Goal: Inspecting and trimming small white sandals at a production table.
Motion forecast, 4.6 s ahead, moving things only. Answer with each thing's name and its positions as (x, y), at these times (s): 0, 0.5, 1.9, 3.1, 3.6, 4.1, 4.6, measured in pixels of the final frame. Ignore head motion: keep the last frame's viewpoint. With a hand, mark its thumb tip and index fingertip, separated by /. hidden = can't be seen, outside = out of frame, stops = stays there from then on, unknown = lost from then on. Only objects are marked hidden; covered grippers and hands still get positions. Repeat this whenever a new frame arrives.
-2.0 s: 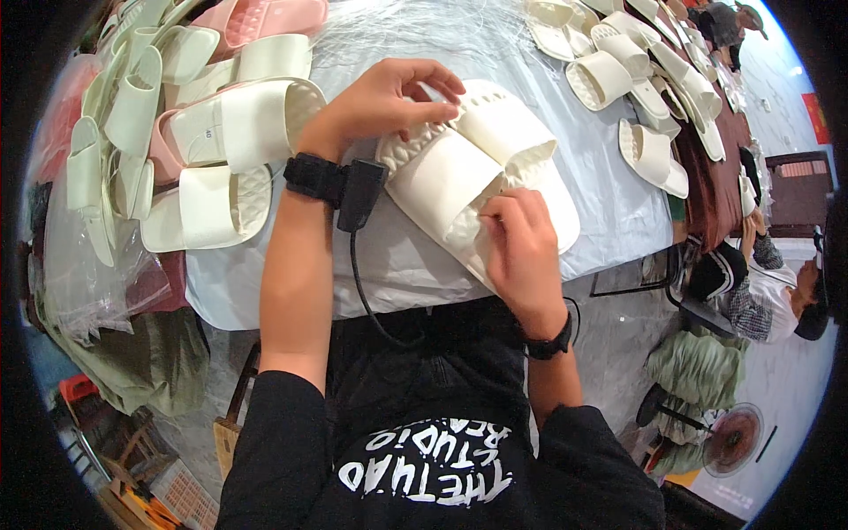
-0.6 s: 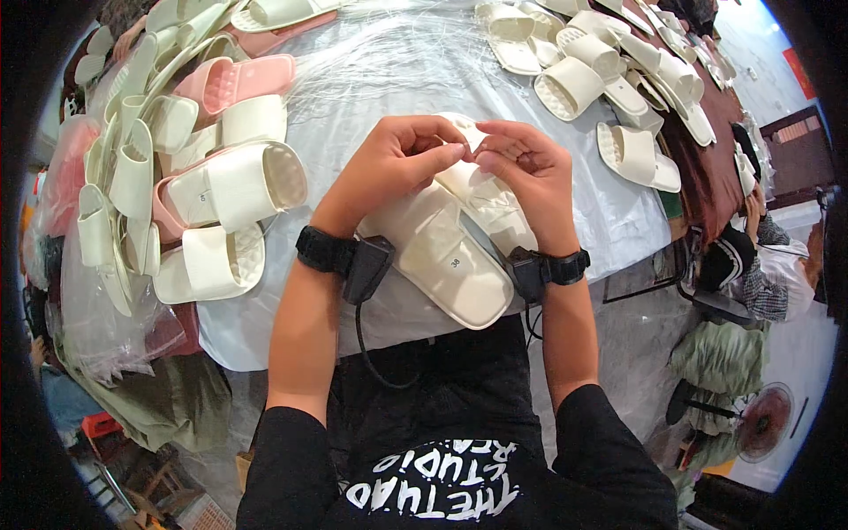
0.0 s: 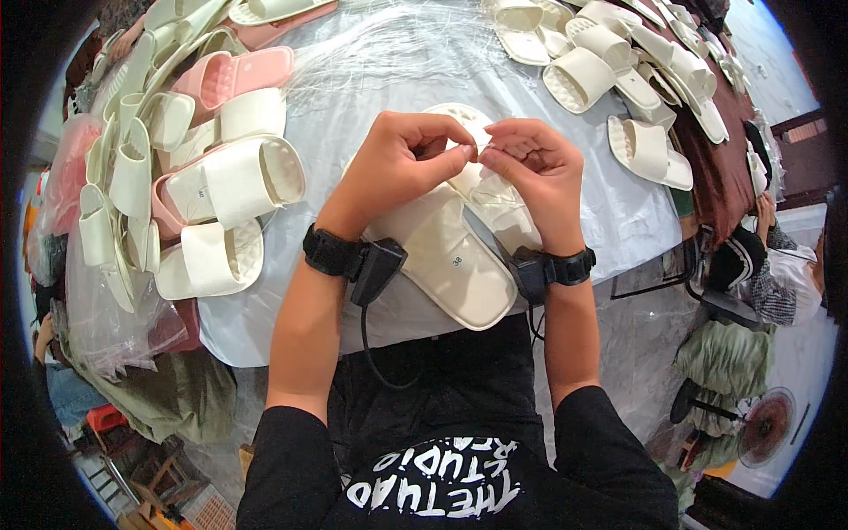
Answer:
white slide sandal: (433, 245) (433, 245) (433, 245) (449, 255) (382, 241) (368, 224) (363, 208)
white slide sandal: (493, 193) (493, 193) (493, 193) (493, 193) (493, 193) (476, 206) (452, 232)
thin clear plastic tie: (476, 159) (475, 162) (455, 155) hidden hidden hidden hidden
left hand: (460, 154)/(464, 153) (464, 158)/(466, 157) (443, 153)/(442, 155) (459, 209)/(459, 144) (378, 244)/(328, 212) (459, 227)/(398, 194) (417, 216)/(400, 203)
right hand: (485, 157)/(490, 130) (484, 161)/(490, 143) (468, 157)/(476, 150) (483, 131)/(490, 124) (494, 153)/(493, 138) (513, 189)/(495, 164) (536, 175)/(508, 166)

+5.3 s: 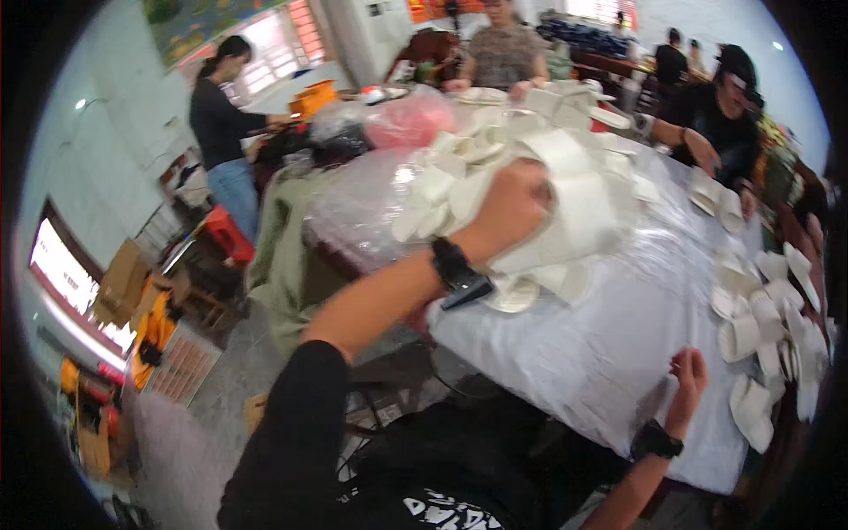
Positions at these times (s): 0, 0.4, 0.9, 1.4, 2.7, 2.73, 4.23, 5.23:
white slide sandal: (550, 159) (512, 112) (511, 124) stops
white slide sandal: (570, 223) (521, 148) (510, 147) stops
white slide sandal: (751, 413) (751, 413) (751, 413) (751, 413) (701, 409) (698, 407) (642, 406) (612, 393)
white slide sandal: (742, 335) (742, 335) (742, 335) (742, 335) (742, 335) (742, 335) (705, 347) (676, 424)
left hand: (542, 197)/(551, 190) (504, 121)/(510, 112) (490, 137)/(489, 129) (555, 184)/(560, 174) (656, 350)/(658, 345) (657, 352)/(661, 344) (644, 378)/(665, 360) (631, 343)/(653, 336)
right hand: (687, 351)/(678, 357) (669, 352)/(664, 357) (661, 354)/(656, 360) (662, 347)/(656, 351) (688, 419)/(694, 426) (684, 417)/(689, 424) (700, 361)/(706, 358) (670, 430)/(664, 443)

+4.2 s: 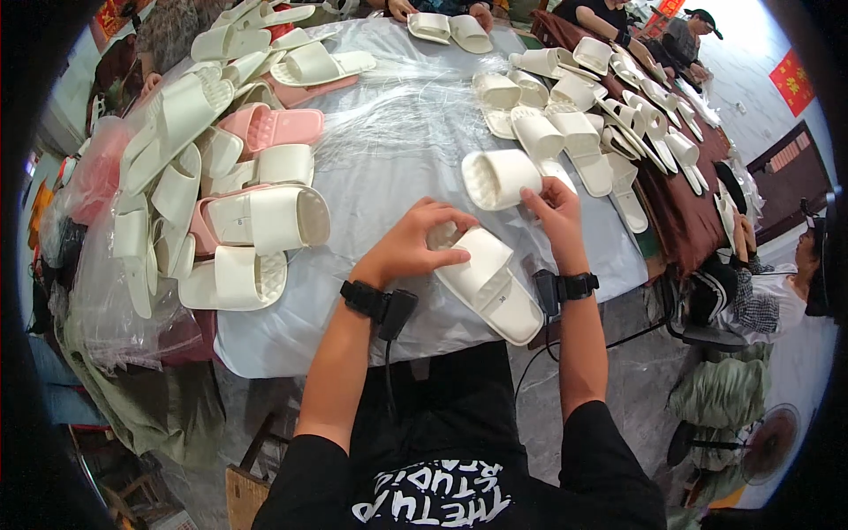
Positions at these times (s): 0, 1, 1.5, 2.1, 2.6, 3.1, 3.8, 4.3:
white slide sandal: (485, 281) (442, 287) (380, 273) (415, 275) (416, 243) stops
white slide sandal: (514, 180) (536, 272) (475, 301) stops
left hand: (464, 258)/(475, 225) (422, 231)/(443, 209) (380, 202)/(390, 188) (420, 213)/(426, 197) (419, 162)/(422, 136) (406, 163)/(409, 138) (407, 161)/(400, 133) (408, 162)/(399, 132)
right hand: (517, 197)/(522, 189) (535, 287)/(540, 301) (471, 264)/(468, 261) (505, 198)/(510, 199) (510, 179)/(510, 182) (542, 169)/(541, 175) (587, 170)/(580, 169) (606, 182)/(598, 180)

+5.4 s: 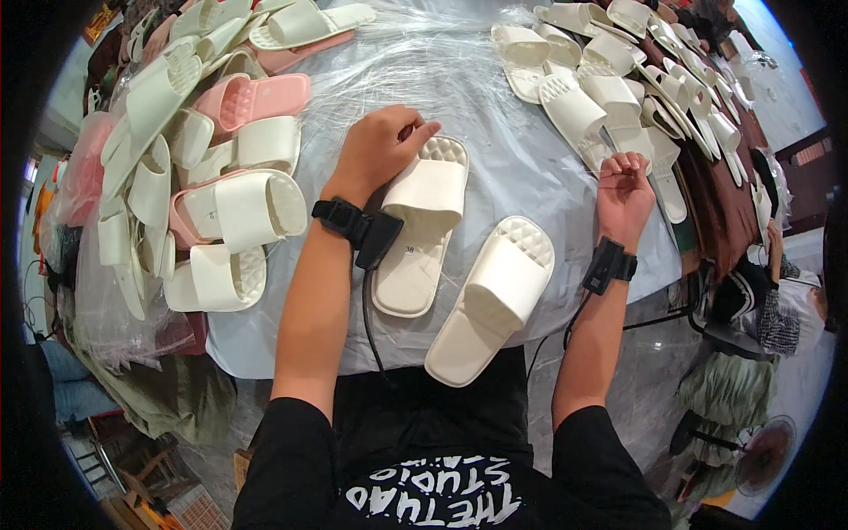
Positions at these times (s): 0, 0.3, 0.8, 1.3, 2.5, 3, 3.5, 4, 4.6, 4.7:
thin clear plastic tie: hidden hidden hidden hidden (410, 69) (413, 66) (416, 64) (448, 97) (455, 136) (454, 138)
left hand: (428, 130)/(423, 128) (433, 129)/(428, 116) (483, 167)/(496, 147) (447, 126)/(455, 121) (396, 71)/(404, 57) (334, 51)/(339, 34) (386, 69)/(401, 51) (436, 90)/(446, 70) (439, 127)/(451, 102) (439, 132)/(452, 107)
right hand: (649, 158)/(641, 164) (643, 154)/(634, 158) (625, 143)/(611, 139) (595, 141)/(585, 141) (543, 170)/(538, 169) (589, 140)/(578, 133) (572, 147)/(579, 121) (585, 148)/(571, 141) (528, 194)/(527, 193) (525, 202)/(525, 198)

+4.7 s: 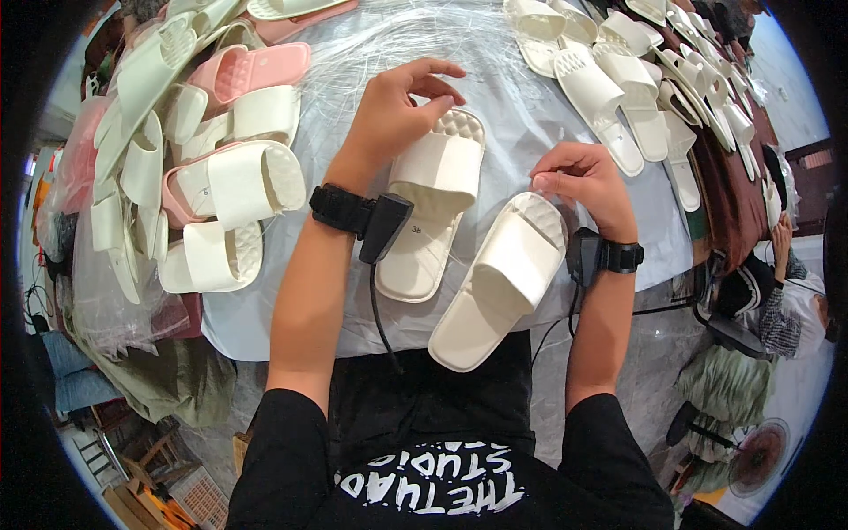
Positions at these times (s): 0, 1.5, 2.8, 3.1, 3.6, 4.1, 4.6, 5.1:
thin clear plastic tie: (464, 109) (479, 135) (415, 226) (423, 236) (428, 242) stops
left hand: (448, 101)/(463, 76) (467, 134)/(471, 125) (384, 208)/(373, 207) (381, 205)/(371, 212) (384, 204)/(375, 210) (381, 224)/(371, 224) stops
right hand: (538, 178)/(538, 174) (534, 214)/(522, 168) (520, 194)/(517, 191) (521, 198)/(518, 185) (530, 320)/(550, 312) (519, 305)/(531, 315) (519, 290)/(549, 274) (507, 280)/(545, 195)

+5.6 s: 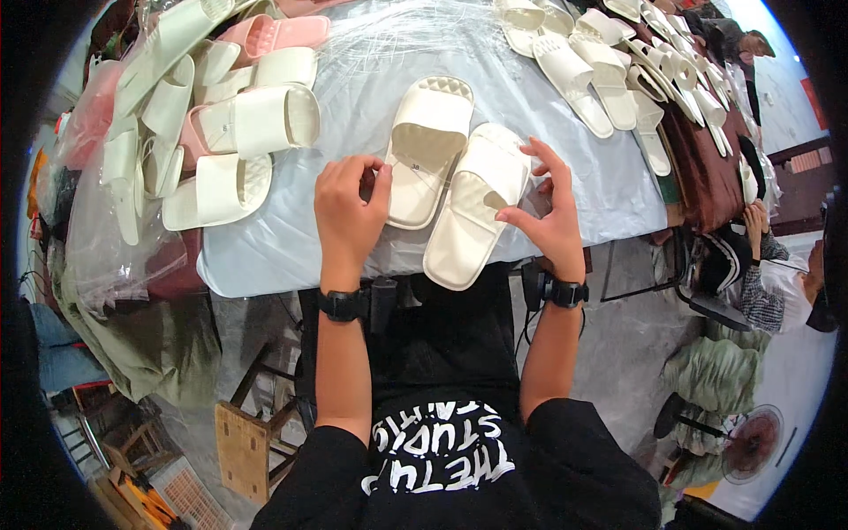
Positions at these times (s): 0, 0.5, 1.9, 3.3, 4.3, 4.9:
white slide sandal: (478, 204) (480, 204) (480, 185) stops
thin clear plastic tie: (421, 182) (421, 178) (453, 174) (467, 182) stops
left hand: (386, 170)/(380, 172) (387, 169)/(380, 172) (436, 140)/(432, 138) (454, 185)/(461, 177) stops
right hand: (494, 218)/(532, 142) (499, 215)/(537, 143) (481, 179)/(485, 164) (467, 189)/(475, 184) stops

